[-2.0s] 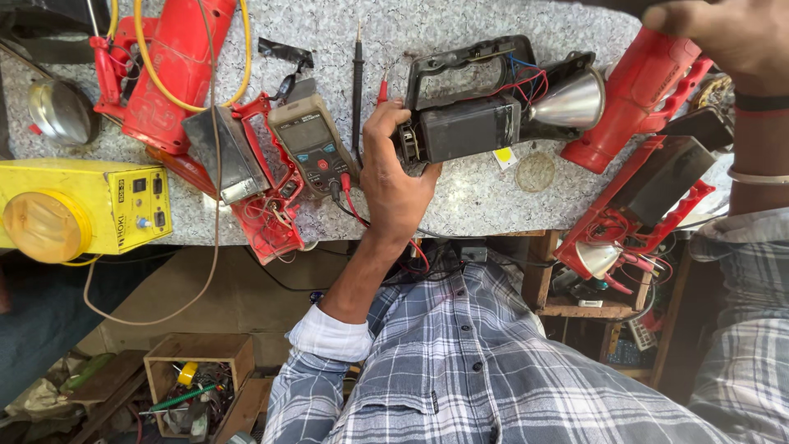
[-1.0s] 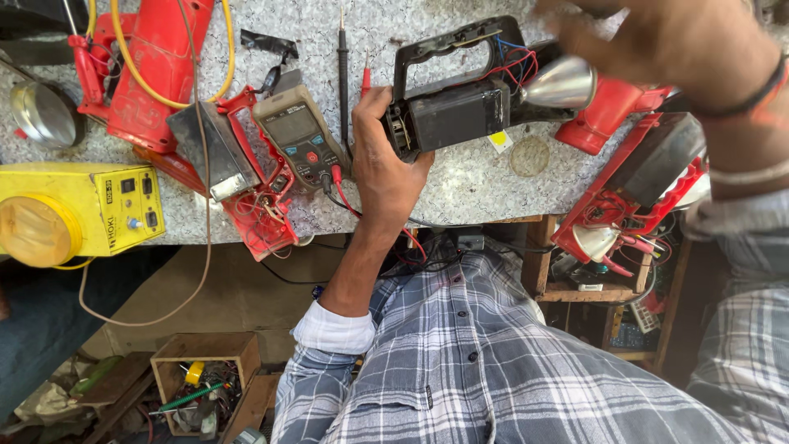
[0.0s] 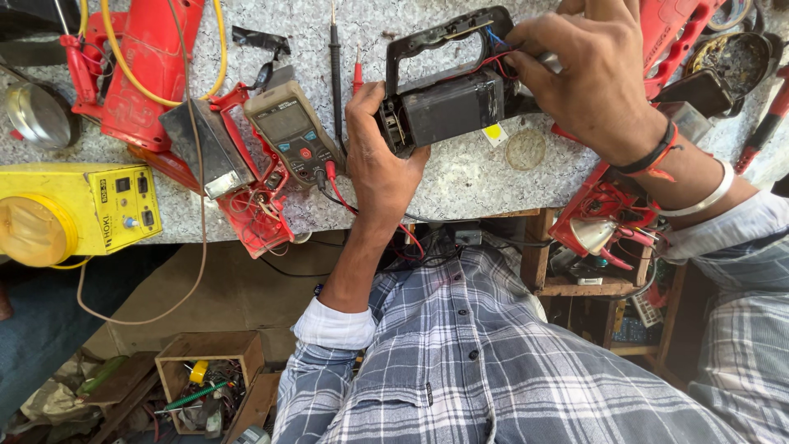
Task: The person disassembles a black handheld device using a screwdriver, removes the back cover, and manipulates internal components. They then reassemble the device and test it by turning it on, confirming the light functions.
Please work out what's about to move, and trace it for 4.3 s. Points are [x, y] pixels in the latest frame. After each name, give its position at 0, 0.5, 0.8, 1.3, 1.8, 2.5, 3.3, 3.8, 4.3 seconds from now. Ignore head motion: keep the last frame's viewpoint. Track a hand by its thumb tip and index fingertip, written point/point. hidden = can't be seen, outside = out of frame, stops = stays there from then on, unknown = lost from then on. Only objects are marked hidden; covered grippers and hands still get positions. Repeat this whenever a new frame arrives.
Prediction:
black flashlight body with battery and reflector: [456, 96] [465, 105] [467, 105] [481, 125] [455, 154] [436, 178] [425, 188] [418, 191] [396, 201]
black flashlight cover half: hidden hidden hidden hidden hidden [447, 165] [445, 164] [437, 171] [413, 186]
left hand: [432, 131]/[380, 86] [443, 138]/[392, 93] [444, 136]/[393, 89] [456, 152]/[409, 112] [457, 175]/[393, 114] [443, 195]/[369, 133] [433, 213]/[364, 147] stops
right hand: [521, 55]/[518, 45] [523, 78]/[506, 62] [507, 71]/[507, 61] unknown

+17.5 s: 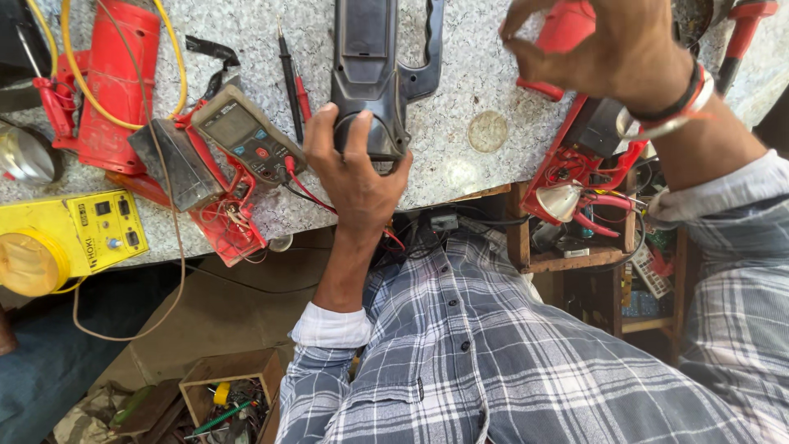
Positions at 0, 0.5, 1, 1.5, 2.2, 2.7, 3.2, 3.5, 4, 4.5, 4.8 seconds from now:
black flashlight body with battery and reflector: [374, 68] [370, 73] [388, 63] [390, 62] [390, 60] [383, 64] [385, 74] [395, 67] [387, 44] [384, 43] [373, 50]
black flashlight cover half: [367, 43] [365, 51] [392, 42] [393, 40] [396, 41] [389, 43] [389, 51] [396, 47] [394, 24] [389, 25] [379, 31]
left hand: [406, 143]/[366, 116] [403, 141]/[333, 110] [398, 142]/[358, 114] [376, 153]/[340, 105] [376, 151]/[343, 110] [377, 158]/[339, 111] [374, 162]/[338, 121] [397, 170]/[356, 118] [411, 152]/[367, 112] stops
right hand: [516, 40]/[522, 23] [443, 69]/[445, 55] [470, 28]/[477, 13] [464, 30]/outside [470, 36]/outside [471, 44]/[455, 10] [467, 58]/[460, 22] [528, 21]/outside [450, 103]/[425, 67] [632, 56]/[628, 39] [439, 150]/[423, 134]

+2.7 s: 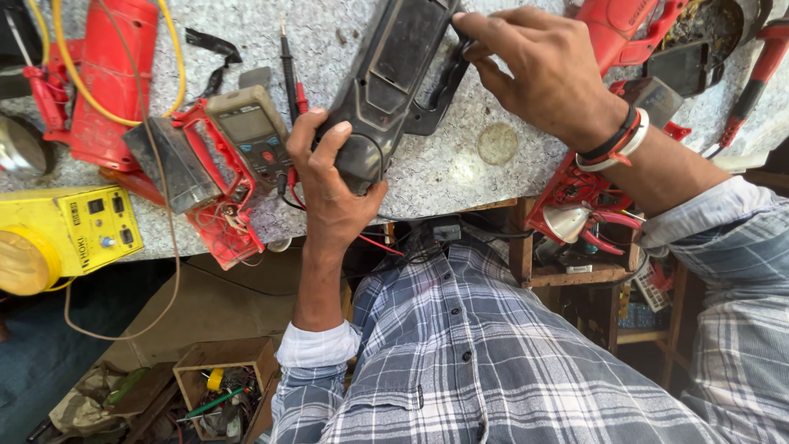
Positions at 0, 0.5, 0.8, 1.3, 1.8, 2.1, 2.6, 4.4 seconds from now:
black flashlight body with battery and reflector: [392, 76] [394, 87] [404, 79] [398, 58] [394, 56] [383, 64] hidden [403, 75]
black flashlight cover half: [399, 55] [399, 64] [406, 58] [406, 37] [401, 38] [390, 45] hidden [406, 47]
left hand: [381, 171]/[344, 128] [378, 176]/[342, 138] [401, 183]/[361, 133] [417, 168]/[373, 131] [420, 167]/[371, 131] [420, 170]/[369, 133] [360, 150]/[314, 110] [421, 164]/[365, 133]
right hand: [487, 59]/[472, 25] [481, 74]/[477, 37] [550, 42]/[551, 7] [462, 129]/[438, 90] [657, 82]/[653, 63] [448, 173]/[431, 157] [226, 194]/[194, 190] outside

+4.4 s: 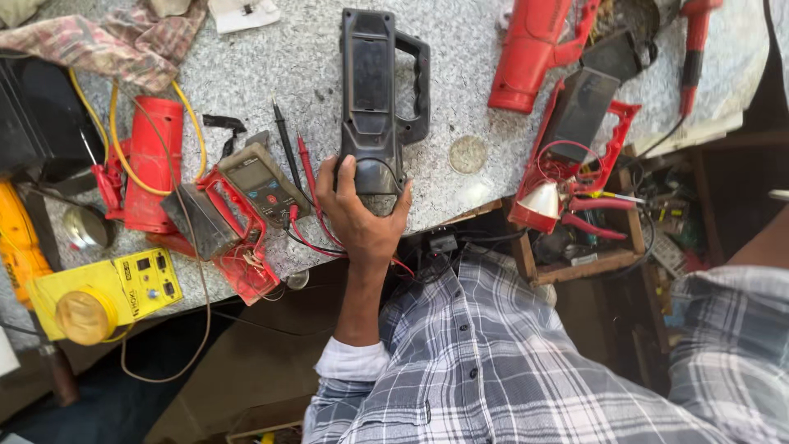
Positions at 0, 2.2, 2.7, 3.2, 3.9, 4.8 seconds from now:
black flashlight body with battery and reflector: [374, 109] [361, 100] [350, 100] stops
black flashlight cover half: [371, 86] [367, 80] [356, 81] stops
screwdriver: hidden [435, 40] [425, 31] [420, 38] [414, 48] [419, 47]
right hand: [761, 38]/[782, 20] [423, 51]/[431, 29] [438, 50]/[435, 32] unknown

